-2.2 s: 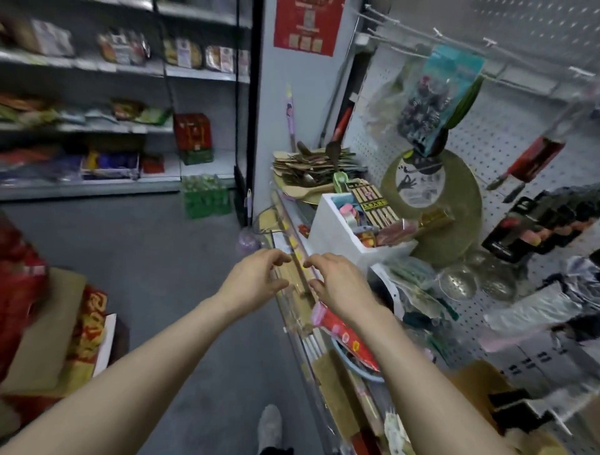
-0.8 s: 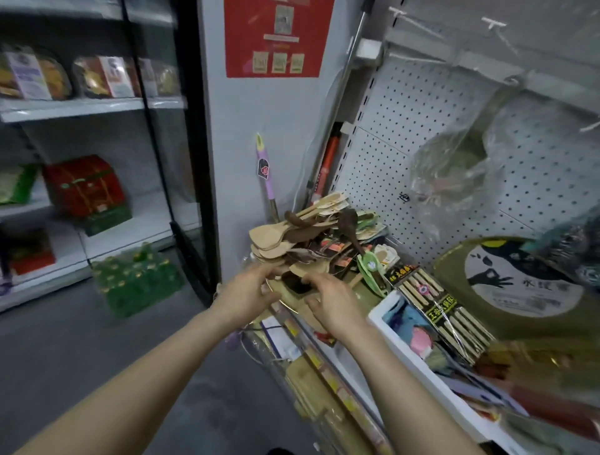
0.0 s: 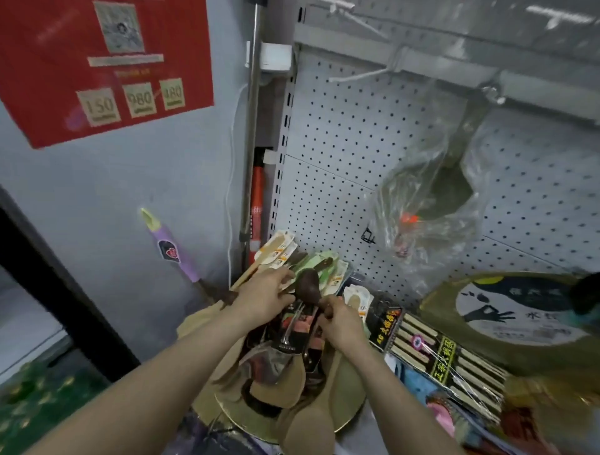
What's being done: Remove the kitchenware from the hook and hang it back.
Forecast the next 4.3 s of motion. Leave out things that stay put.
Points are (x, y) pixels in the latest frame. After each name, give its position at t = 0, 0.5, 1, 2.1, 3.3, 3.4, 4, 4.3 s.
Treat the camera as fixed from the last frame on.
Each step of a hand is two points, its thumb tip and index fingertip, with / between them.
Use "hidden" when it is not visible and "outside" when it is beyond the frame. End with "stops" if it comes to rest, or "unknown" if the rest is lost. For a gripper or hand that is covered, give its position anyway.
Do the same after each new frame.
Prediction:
bunch of light wooden spatulas with white cards: (225, 305) (225, 305) (225, 305) (233, 314) (220, 325) (219, 327) (222, 335) (222, 336)
dark wooden ladles with green cards: (309, 286) (320, 302) (296, 305) (298, 314) (266, 307) stops
dark wooden utensil with green card: hidden hidden hidden (270, 297) (278, 287) (277, 288) (277, 294) (277, 295)
left hand: (294, 295)/(294, 274) (306, 282)/(319, 268) (287, 301)/(282, 281) (264, 291)/(264, 267) (257, 292)/(262, 299) (258, 292)/(262, 301) (263, 296)/(261, 303) (262, 298)/(259, 306)
right hand: (321, 318)/(319, 300) (326, 333)/(329, 323) (308, 294)/(306, 301) (279, 292)/(291, 298) (263, 292)/(271, 294) (262, 297)/(264, 296) (295, 309)/(319, 309) (282, 314)/(312, 318)

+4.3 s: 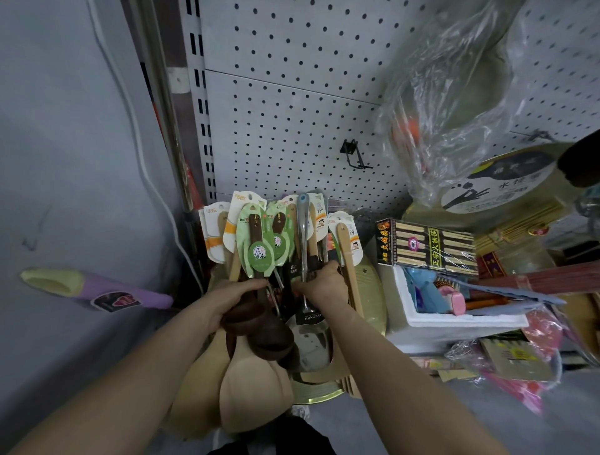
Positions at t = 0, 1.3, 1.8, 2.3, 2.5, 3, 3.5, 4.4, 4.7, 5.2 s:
bunch of light wooden spatulas with white cards: (232, 338) (308, 399) outside outside outside outside outside outside outside outside
dark wooden ladles with green cards: (262, 286) (344, 329) outside outside outside outside outside outside outside outside
dark wooden utensil with green card: (278, 267) (363, 303) (587, 451) outside outside outside outside outside outside outside
steel spatula with black label: (306, 296) (392, 360) outside outside outside outside outside outside outside outside
light wooden spatula with white card: (319, 277) (400, 355) outside outside outside outside outside outside outside outside
left hand: (268, 281)/(263, 289) (364, 335)/(349, 316) outside outside outside outside outside outside outside outside
right hand: (294, 284)/(324, 271) (367, 337)/(371, 331) outside outside outside outside outside outside outside outside

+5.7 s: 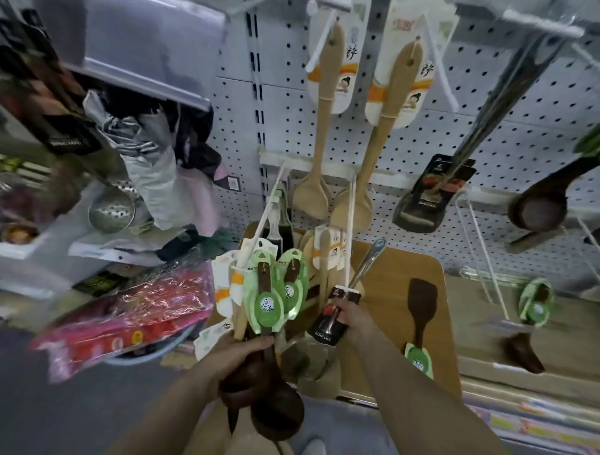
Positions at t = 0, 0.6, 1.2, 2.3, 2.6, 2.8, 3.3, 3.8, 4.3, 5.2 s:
bunch of light wooden spatulas with white cards: (234, 361) (251, 378) (342, 403) (340, 454) (345, 446) (341, 451) (337, 447) outside outside outside
dark wooden ladles with green cards: (266, 345) (283, 352) (376, 382) (356, 415) (360, 409) (353, 405) (347, 400) (306, 414) (269, 421) (209, 439)
dark wooden utensil with green card: (283, 317) (303, 329) (397, 360) (363, 374) (365, 369) (358, 365) (350, 360) (306, 374) (269, 376) (211, 385)
steel spatula with black label: (336, 314) (363, 346) (451, 418) (387, 335) (387, 339) (407, 341) (403, 316) (389, 311) stops
light wooden spatula with white card: (322, 310) (341, 317) (341, 317) (341, 317) (341, 317) (341, 317) (341, 317) (335, 322) (354, 323) (317, 318)
left hand: (275, 343)/(270, 337) (293, 349)/(288, 341) (391, 388)/(380, 389) (370, 410)/(356, 400) (373, 401)/(354, 390) (370, 401)/(346, 387) (371, 404)/(338, 371) (320, 405)/(313, 394) (274, 417)/(280, 410) (218, 427)/(219, 414)
right hand: (328, 305)/(332, 303) (353, 331)/(361, 325) (446, 389)/(451, 382) (386, 319)/(396, 307) (387, 311)/(391, 316) (396, 314)/(391, 314) (395, 330)/(385, 323) (340, 320)/(331, 316) (361, 318)/(354, 314) (307, 306)/(315, 317)

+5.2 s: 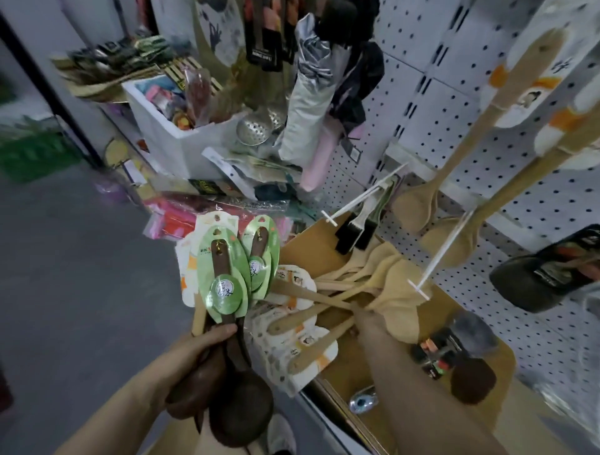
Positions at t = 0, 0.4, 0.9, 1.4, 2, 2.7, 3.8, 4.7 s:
bunch of light wooden spatulas with white cards: (195, 361) (187, 356) (222, 365) (279, 407) outside outside outside outside
dark wooden ladles with green cards: (228, 333) (219, 330) (253, 327) (337, 350) outside outside (522, 442) (535, 430)
dark wooden utensil with green card: (251, 296) (236, 295) (272, 295) (317, 337) (419, 434) outside outside outside
light wooden spatula with white card: (352, 322) (334, 284) (334, 289) stops
left hand: (241, 327)/(243, 323) (232, 331)/(234, 329) (264, 322)/(262, 319) (318, 361)/(325, 351) outside outside outside outside
right hand: (352, 303)/(353, 317) (334, 273)/(335, 276) (326, 271)/(333, 278) (339, 346)/(336, 344) outside outside (546, 442)/(577, 454) outside

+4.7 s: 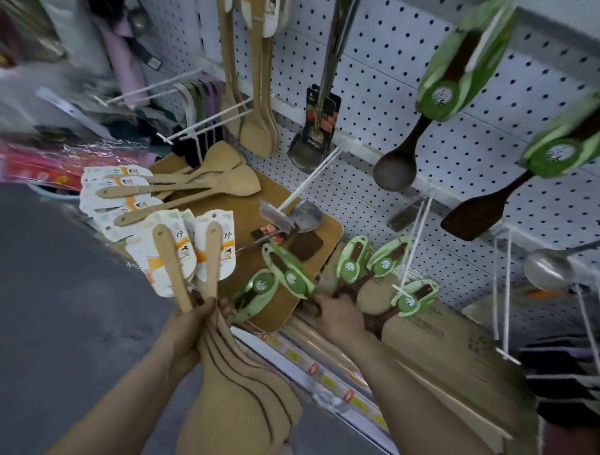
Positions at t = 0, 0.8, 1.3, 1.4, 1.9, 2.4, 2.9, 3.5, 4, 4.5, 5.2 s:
bunch of light wooden spatulas with white cards: (216, 347) (181, 299) (175, 275) (175, 270) (136, 249) (170, 218) (200, 212) (193, 202) (173, 191) (173, 191) hidden
left hand: (216, 299)/(228, 301) (192, 266)/(197, 266) (167, 226)/(185, 231) (161, 221)/(178, 227) (84, 216)/(113, 217) (45, 246)/(62, 234) (137, 255)/(131, 248) (134, 230)/(124, 228) outside outside outside
right hand: (317, 313)/(314, 300) (222, 249)/(226, 261) (169, 233)/(172, 240) (166, 230)/(169, 237) (95, 240)/(109, 226) (178, 224)/(161, 215) (203, 221)/(195, 210) (196, 222)/(193, 196) (47, 183)/(39, 171) outside outside

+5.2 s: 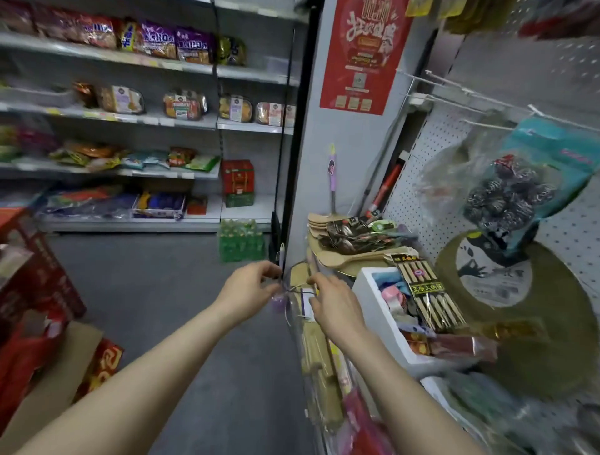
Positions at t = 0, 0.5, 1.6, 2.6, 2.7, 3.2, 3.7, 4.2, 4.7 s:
steel turner with black label: hidden hidden (354, 203) (358, 219) (357, 222) (360, 236) (358, 226) (352, 227) (358, 239)
left hand: (278, 284)/(281, 271) (266, 230)/(271, 221) (316, 188)/(321, 186) (335, 199)/(342, 201) (335, 201)/(342, 203) (348, 209)/(353, 212) (360, 213)/(360, 218) (362, 216)/(364, 221) (367, 211)/(365, 220)
right hand: (317, 297)/(310, 280) (291, 242)/(287, 233) (330, 199)/(331, 193) (361, 217)/(365, 222) (362, 219)/(371, 223) (364, 226)/(379, 234) (365, 219)/(370, 221) (376, 233)/(383, 243) (366, 225)/(377, 243)

